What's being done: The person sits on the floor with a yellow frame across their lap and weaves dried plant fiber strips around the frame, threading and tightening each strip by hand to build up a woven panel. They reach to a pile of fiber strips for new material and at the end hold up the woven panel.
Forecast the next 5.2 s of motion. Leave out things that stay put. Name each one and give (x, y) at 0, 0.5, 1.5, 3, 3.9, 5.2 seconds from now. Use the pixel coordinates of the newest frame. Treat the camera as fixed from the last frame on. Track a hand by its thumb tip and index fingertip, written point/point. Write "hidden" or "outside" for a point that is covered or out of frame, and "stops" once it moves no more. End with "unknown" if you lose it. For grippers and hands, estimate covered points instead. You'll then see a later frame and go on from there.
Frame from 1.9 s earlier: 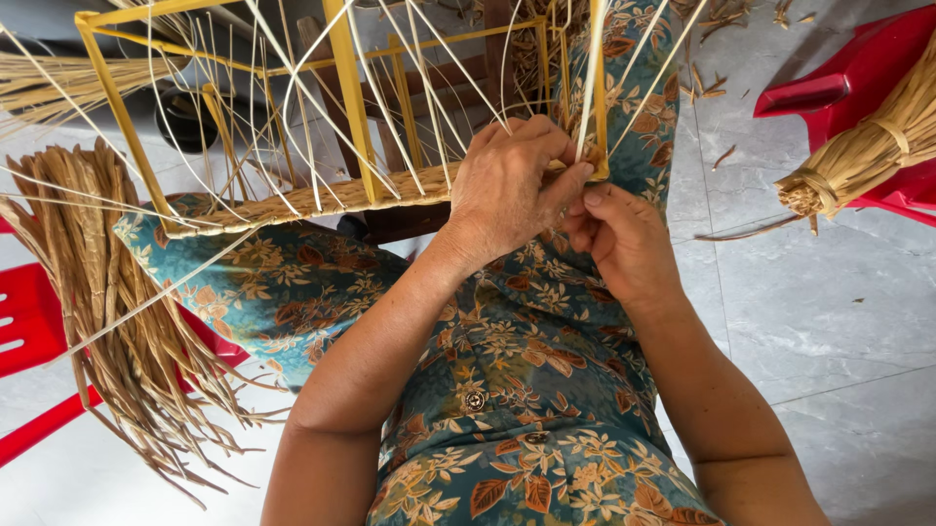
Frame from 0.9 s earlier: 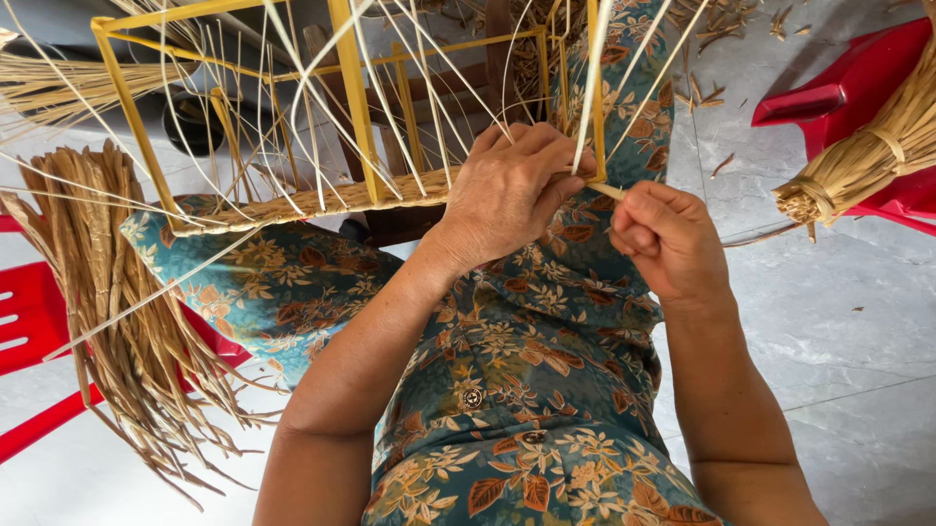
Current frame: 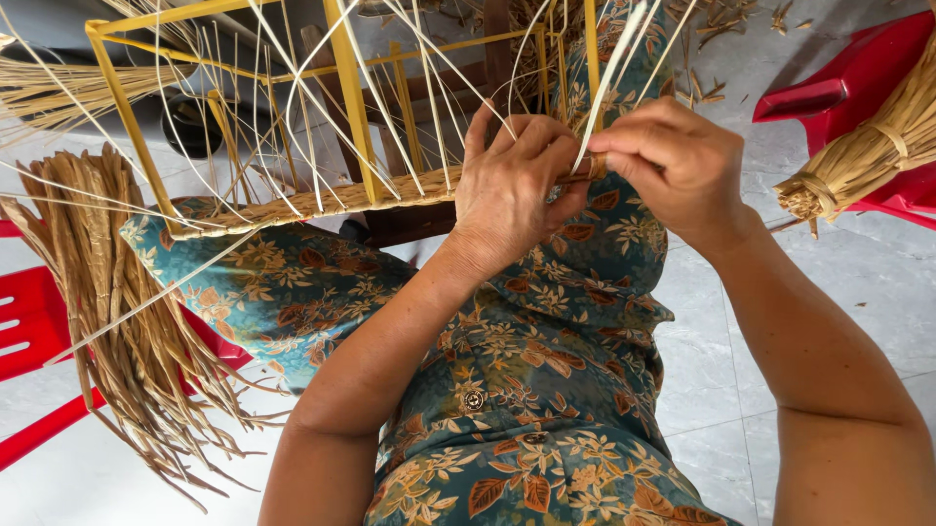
dried plant fiber strip: (597, 164) (594, 171) (593, 178) (584, 171) (589, 173) (577, 170)
left hand: (575, 184)/(573, 158) (575, 179)/(569, 164) (579, 180)/(570, 169) (592, 185)/(576, 165) (581, 157)/(554, 152) (570, 185)/(569, 166)
right hand: (605, 149)/(599, 137) (599, 163)/(597, 152) (617, 186)/(607, 182) (613, 150)/(608, 173) (602, 150)/(604, 97) (594, 172)/(603, 168)

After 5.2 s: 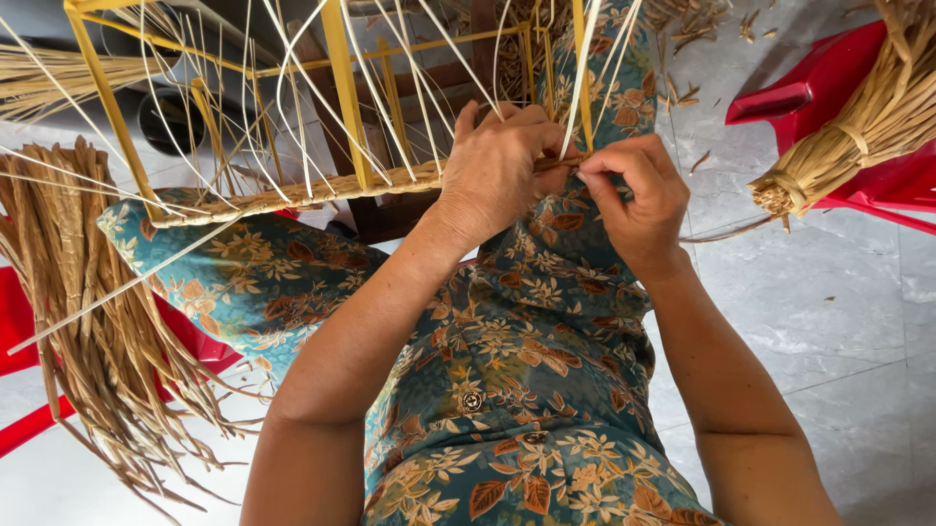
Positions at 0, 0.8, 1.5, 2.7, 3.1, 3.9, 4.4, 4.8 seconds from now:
yellow basket frame with woven panel: (351, 129) (349, 129) (344, 130) (341, 94) (340, 90) (348, 88) (382, 72) (399, 68)
left hand: (560, 179)/(559, 160) (554, 148)/(572, 141) (533, 134)/(531, 104) (523, 20)/(496, 7) outside (473, 52)/(422, 53) (295, 104)/(271, 100) (348, 91)/(303, 69)
right hand: (584, 165)/(593, 161) (584, 158)/(593, 148) (575, 164)/(596, 122) outside (548, 23)/outside outside (594, 10)/outside (419, 56)/outside

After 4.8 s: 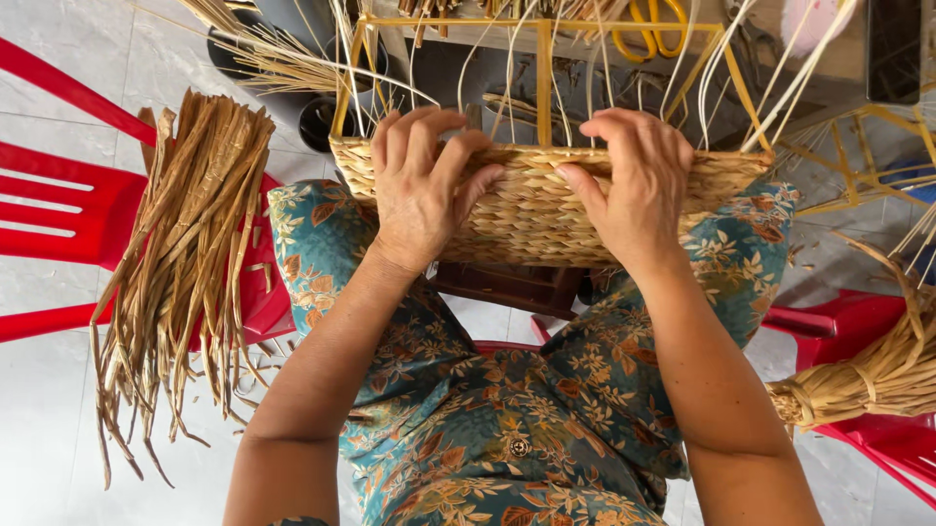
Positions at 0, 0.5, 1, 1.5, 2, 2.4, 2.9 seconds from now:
yellow basket frame with woven panel: (544, 168) (550, 169) (566, 167) (587, 167) (571, 178) (548, 173) (527, 166)
left hand: (499, 167)/(480, 139) (524, 160)/(490, 146) (372, 137)/(352, 135) (412, 158)/(380, 102) (361, 146)/(353, 111) (341, 105)/(359, 142) (310, 55)/(341, 99)
right hand: (558, 165)/(587, 126) (565, 165)/(583, 159) (607, 163)/(605, 149) (480, 173)/(496, 135) (465, 179)/(474, 144) (761, 207)/(795, 182) (724, 164)/(699, 163)

